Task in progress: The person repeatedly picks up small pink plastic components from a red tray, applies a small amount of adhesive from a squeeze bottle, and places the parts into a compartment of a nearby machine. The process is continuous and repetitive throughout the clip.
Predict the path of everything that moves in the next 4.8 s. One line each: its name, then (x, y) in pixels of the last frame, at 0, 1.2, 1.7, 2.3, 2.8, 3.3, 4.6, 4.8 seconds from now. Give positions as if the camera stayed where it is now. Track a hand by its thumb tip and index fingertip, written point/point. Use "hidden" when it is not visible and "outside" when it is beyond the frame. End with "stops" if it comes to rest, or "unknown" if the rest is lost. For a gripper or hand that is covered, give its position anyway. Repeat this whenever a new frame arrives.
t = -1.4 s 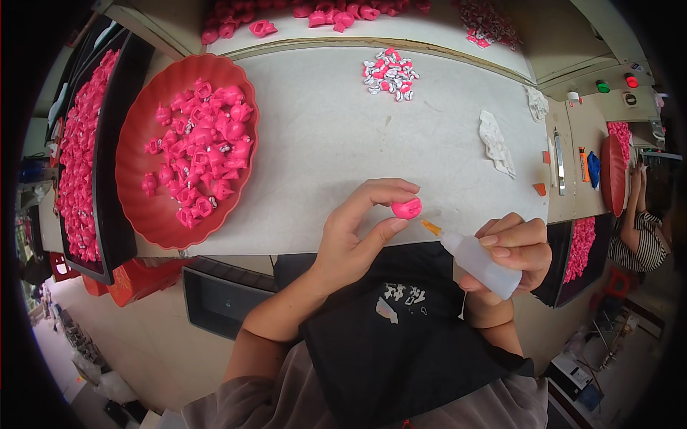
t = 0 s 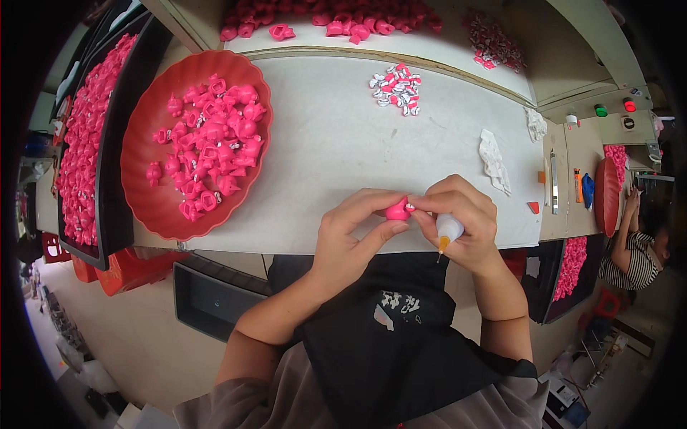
glue squeeze bottle with orange nozzle: (449, 228) (458, 274) (431, 271) (407, 231) (539, 396) (581, 359) (470, 277) (466, 276)
pink plastic toy head: (397, 211) (421, 257) (393, 252) (359, 220) (316, 200) hidden hidden hidden
small white and pink eye piece: (410, 207) hidden hidden (369, 218) (325, 200) hidden hidden hidden
left hand: (400, 224)/(402, 196) (417, 261)/(430, 246) (389, 257)/(406, 238) (360, 233)/(361, 208) (304, 207)/(297, 184) (434, 42)/(428, 17) (393, 237)/(400, 203) (393, 240)/(401, 207)
right hand: (414, 212)/(416, 201) (415, 274)/(418, 243) (391, 269)/(389, 238) (366, 233)/(364, 199) outside (547, 400)/(566, 407) (431, 301)/(484, 270) (426, 296)/(477, 269)

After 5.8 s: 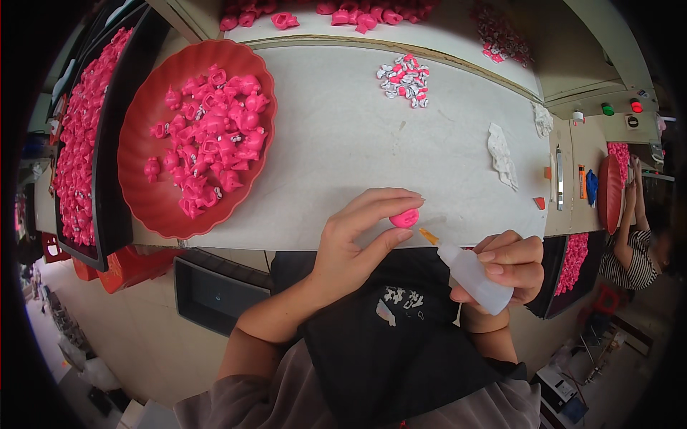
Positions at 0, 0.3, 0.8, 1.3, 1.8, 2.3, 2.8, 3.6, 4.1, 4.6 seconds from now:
glue squeeze bottle with orange nozzle: (476, 278) (472, 276) (465, 115) (472, 160) (454, 238) (464, 252) (460, 238) (429, 220) (493, 208) (506, 214)
pink plastic toy head: (405, 218) (404, 217) (357, 182) (376, 192) (400, 209) (424, 236) (422, 228) (378, 210) hidden hidden
small white and pink eye piece: hidden hidden hidden (430, 151) (408, 204) hidden hidden (383, 202) hidden hidden
left hand: (406, 235)/(416, 206) (403, 232)/(414, 205) (362, 199)/(364, 169) (381, 209)/(383, 179) (406, 223)/(408, 194) (422, 241)/(437, 223) (410, 233)/(427, 220) (379, 222)/(382, 189) (271, 107)/(275, 73) (422, 15)/(424, 12)
right hand: (434, 296)/(488, 272) (436, 294)/(487, 269) (448, 119)/(452, 107) (431, 156)/(431, 143) (413, 220)/(414, 200) (420, 250)/(422, 216) (407, 245)/(410, 208) (388, 227)/(384, 190) (455, 206)/(468, 179) (473, 213)/(495, 181)

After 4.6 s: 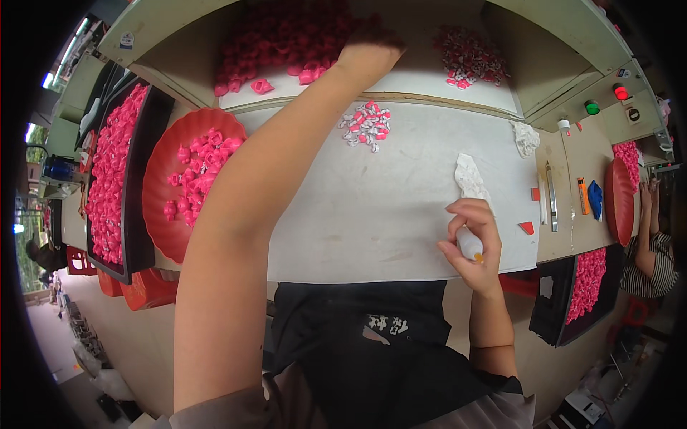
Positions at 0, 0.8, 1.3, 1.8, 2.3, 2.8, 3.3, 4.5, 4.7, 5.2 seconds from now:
glue squeeze bottle with orange nozzle: (470, 245) (480, 247) (424, 307) (413, 309) (412, 308) (447, 172) (396, 147) (405, 278) (409, 284) (411, 300)
pink plastic toy head: hidden (349, 218) (356, 251) (358, 251) (363, 254) (327, 231) (329, 229) (363, 264) (369, 269) (376, 281)
left hand: (387, 55)/(390, 51) (351, 227)/(361, 197) (358, 265)/(364, 236) (360, 265)/(364, 238) (364, 268)/(371, 242) (331, 247)/(338, 220) (332, 244)/(336, 218) (360, 272)/(378, 254) (367, 277)/(382, 257) (373, 288)/(391, 269)
right hand: (437, 246)/(452, 213) (468, 268)/(486, 229) (391, 321)/(433, 299) (382, 321)/(418, 304) (383, 322)/(419, 302) (430, 187)/(437, 165) (380, 150)/(386, 139) (369, 280)/(360, 249) (372, 282)/(365, 255) (382, 289)/(370, 265)

